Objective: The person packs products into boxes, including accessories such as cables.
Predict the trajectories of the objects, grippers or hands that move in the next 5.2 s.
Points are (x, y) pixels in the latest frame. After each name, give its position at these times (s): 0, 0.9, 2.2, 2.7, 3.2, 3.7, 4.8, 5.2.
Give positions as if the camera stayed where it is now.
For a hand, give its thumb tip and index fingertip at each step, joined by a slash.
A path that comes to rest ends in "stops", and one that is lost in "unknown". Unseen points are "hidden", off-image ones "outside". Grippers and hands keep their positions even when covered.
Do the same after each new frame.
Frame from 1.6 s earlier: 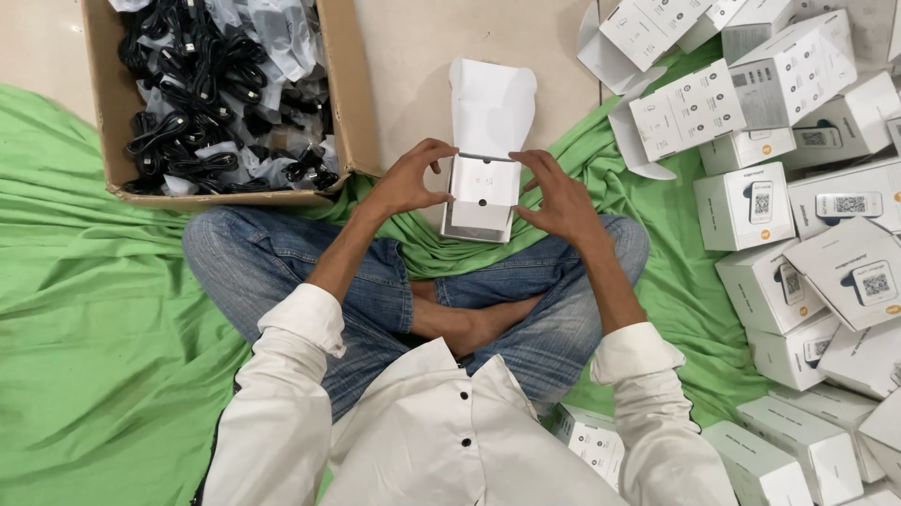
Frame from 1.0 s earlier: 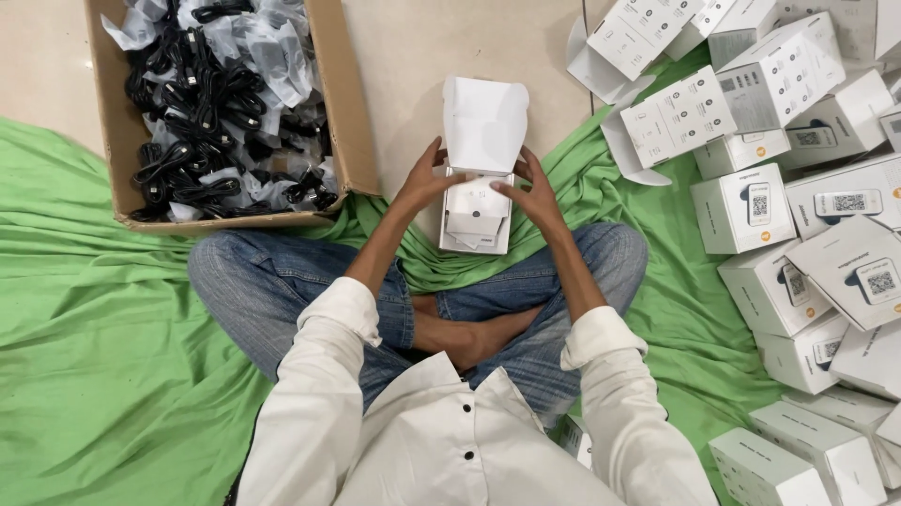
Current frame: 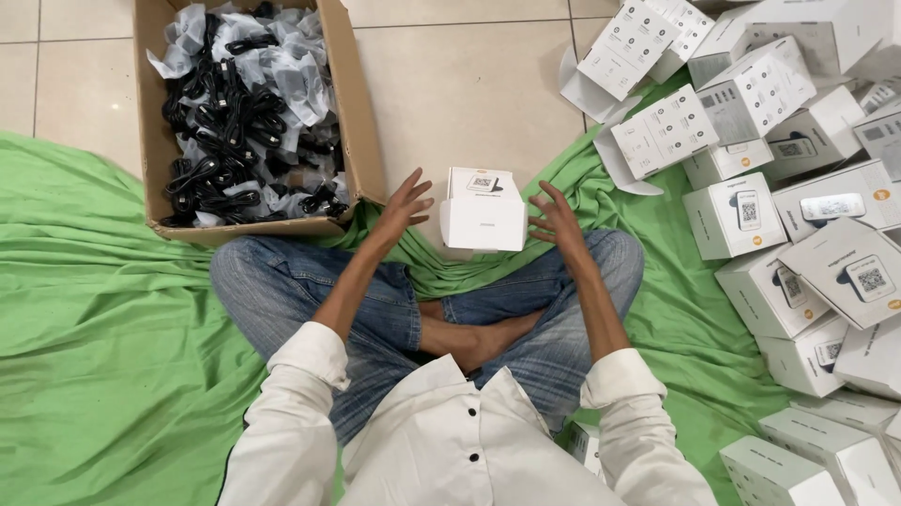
white product box: (483, 211) (472, 195) (472, 182) (473, 164) (464, 171) hidden hidden hidden
white product box: (847, 270) (847, 270) (847, 270) (847, 270) (847, 270) (847, 270) (847, 270) (797, 228)
left hand: (432, 200)/(418, 169) (451, 234)/(440, 213) (452, 209)/(436, 192) (446, 176)/(436, 147) (454, 217)/(455, 212) (467, 114)/(462, 63) (744, 270)/(765, 230) (763, 240)/(753, 193)
right hand: (531, 211)/(542, 182) (491, 236)/(504, 208) (491, 218)/(507, 192) (498, 179)/(513, 146) (476, 261)/(465, 234) (461, 144)/(462, 93) (836, 315)/(856, 314) (820, 303)/(830, 301)

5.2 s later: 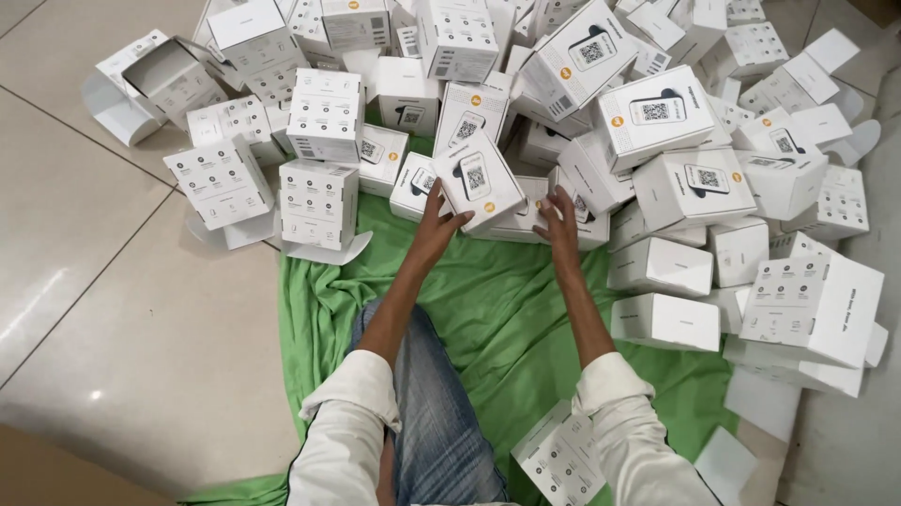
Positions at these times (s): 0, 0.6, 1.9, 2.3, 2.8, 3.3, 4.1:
white product box: (477, 180) (360, 276) (226, 458) (209, 464) (252, 436) (232, 451) (232, 451)
white cardboard insert: hidden hidden hidden (222, 441) (248, 421) (235, 377) (276, 330)
left hand: (468, 214)/(435, 181) (333, 301)/(320, 279) (271, 501)/(222, 474) (123, 472)/(104, 455) (248, 458)/(200, 443) (219, 452)/(139, 425) outside
right hand: (547, 204)/(557, 187) (446, 273)/(438, 249) (301, 442)/(293, 406) (279, 477)/(254, 453) (270, 414)/(225, 392) (276, 389)/(231, 346) (193, 502)/(174, 487)

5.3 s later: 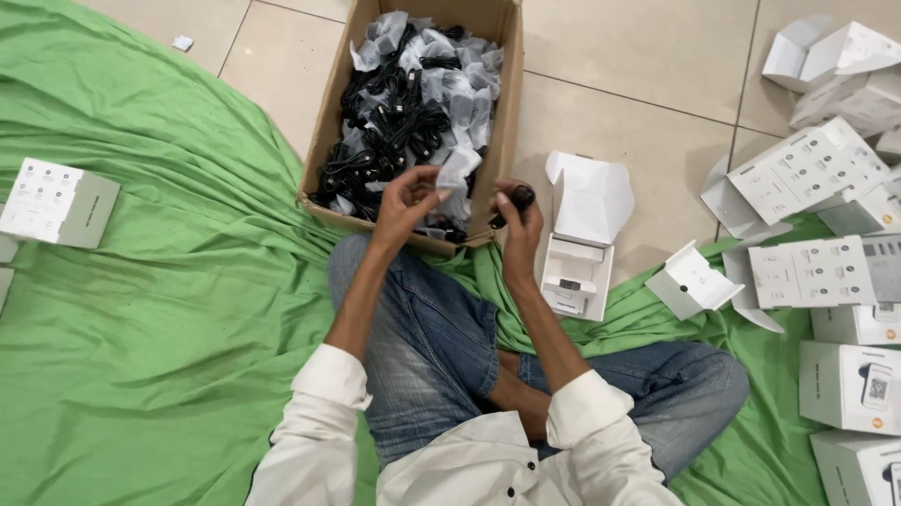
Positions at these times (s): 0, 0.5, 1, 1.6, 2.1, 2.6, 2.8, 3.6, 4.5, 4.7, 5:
white cardboard insert: (691, 281) (691, 281) (691, 281) (691, 281) (691, 281) (691, 281) (691, 281) (691, 281) (692, 300) stops
coiled black cable: (514, 202) (579, 280) (573, 283) (573, 283) (571, 281) (578, 283) (581, 284) hidden (591, 292) stops
adapter in translucent bag: (455, 169) (534, 272) (556, 316) (567, 302) (578, 314) (578, 320) (581, 313) (569, 284) (572, 291) stops
left hand: (442, 194)/(442, 171) (522, 288)/(519, 262) (545, 317)/(535, 274) (554, 287)/(556, 276) (539, 281)/(539, 285) (550, 280)/(548, 285) (559, 270)/(565, 269) (550, 288)/(584, 241) (562, 303)/(583, 258) (566, 304)/(588, 258) (573, 306)/(587, 257)
right hand: (502, 199)/(498, 187) (576, 291)/(568, 264) (541, 345)/(560, 286) (573, 320)/(584, 293) (575, 336)/(592, 311) (574, 340)/(586, 311) (579, 329)/(592, 303) (573, 293)/(584, 268) (689, 319)/(751, 289) (688, 321)/(740, 292) (687, 323)/(731, 294)

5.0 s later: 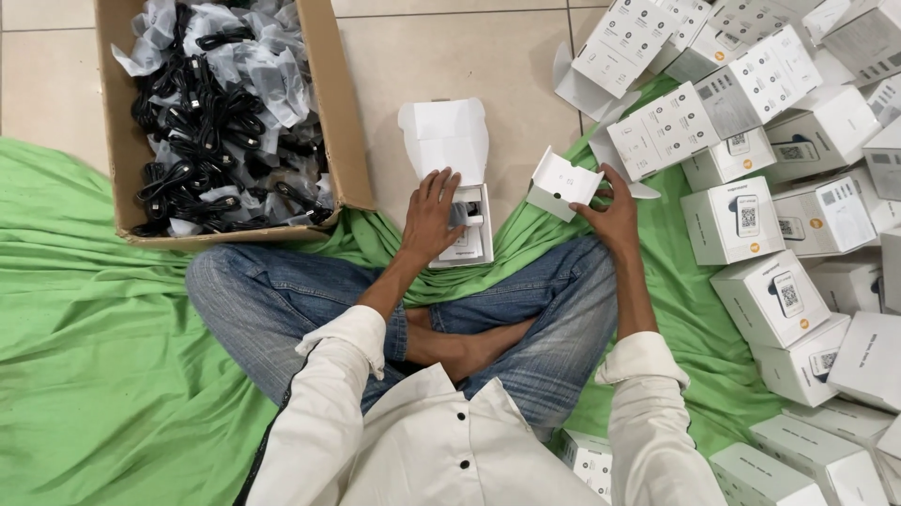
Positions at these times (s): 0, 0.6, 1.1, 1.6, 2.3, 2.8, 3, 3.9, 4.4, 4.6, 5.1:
white product box: (462, 225) (462, 225) (462, 225) (462, 225) (462, 225) (462, 225) (462, 225) (459, 211) (461, 206) (460, 214) (460, 214)
white cardboard insert: (565, 186) (564, 186) (561, 187) (560, 189) (504, 193) (460, 201) (459, 200) (459, 203) (459, 231) hidden hidden
left hand: (463, 229)/(456, 176) (449, 233)/(458, 173) (455, 233)/(461, 175) (444, 234)/(461, 175) (447, 234)/(441, 159) (430, 233)/(425, 176) (429, 229)/(424, 173) (445, 180)/(413, 148) (442, 215)/(425, 162) (438, 223)/(422, 166) (442, 224)/(422, 166)
right hand: (571, 207)/(601, 165) (571, 210)/(601, 166) (568, 210)/(599, 166) (569, 211)/(598, 168) (527, 217)/(544, 156) (486, 228)/(482, 166) (485, 228)/(480, 164) (474, 184)/(497, 145) (481, 206)/(493, 158) (480, 214)/(486, 166) (482, 215)/(485, 171)

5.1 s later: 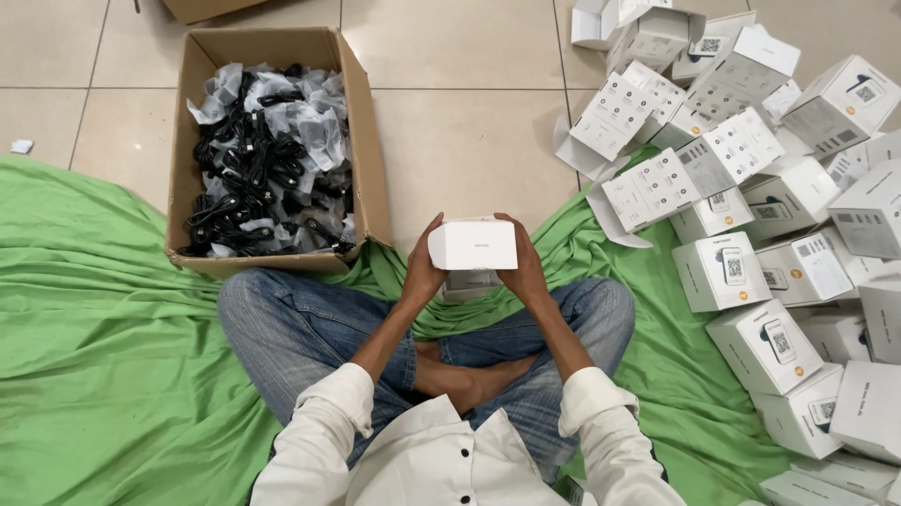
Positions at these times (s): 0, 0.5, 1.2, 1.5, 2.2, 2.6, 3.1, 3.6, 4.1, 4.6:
white product box: (473, 256) (473, 253) (466, 239) (464, 240) (466, 239) (463, 240) (463, 208) (462, 240) (474, 167) hidden
left hand: (456, 264)/(441, 212) (419, 236)/(418, 232) (450, 278)/(433, 254) (446, 276)/(433, 260) (449, 278)/(439, 270) (445, 275)/(436, 267) (444, 209)/(430, 195) (437, 274)/(429, 243) (460, 229)/(463, 205) (497, 242)/(484, 191)
right hand: (492, 255)/(496, 216) (530, 243)/(525, 222) (488, 274)/(499, 252) (485, 277)/(495, 256) (487, 273)/(499, 251) (483, 280)/(497, 256) (487, 214)/(499, 194) (484, 281)/(495, 239) (467, 245)/(468, 203) (495, 245)/(499, 201)

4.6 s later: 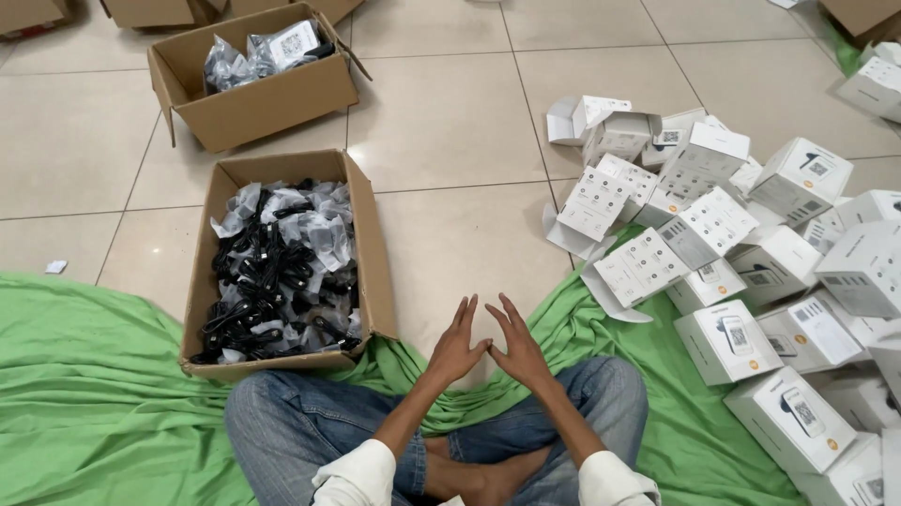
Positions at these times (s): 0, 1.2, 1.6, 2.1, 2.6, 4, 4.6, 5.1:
white product box: (788, 416) (731, 442) (748, 456) (503, 355) (471, 358) (471, 347) (471, 353) (462, 348)
left hand: (489, 343)/(472, 294) (694, 452)/(681, 433) (687, 424)/(693, 390) (473, 366)/(466, 351) (436, 372)/(429, 351) (453, 346)/(423, 326) (441, 389)/(452, 360) (434, 287)/(402, 242)
right hand: (487, 347)/(486, 304) (800, 431)/(794, 439) (778, 503)/(746, 473) (552, 357)/(547, 335) (514, 357)/(511, 340) (486, 381)/(491, 379) (470, 390)/(473, 365) (474, 404)/(471, 376)

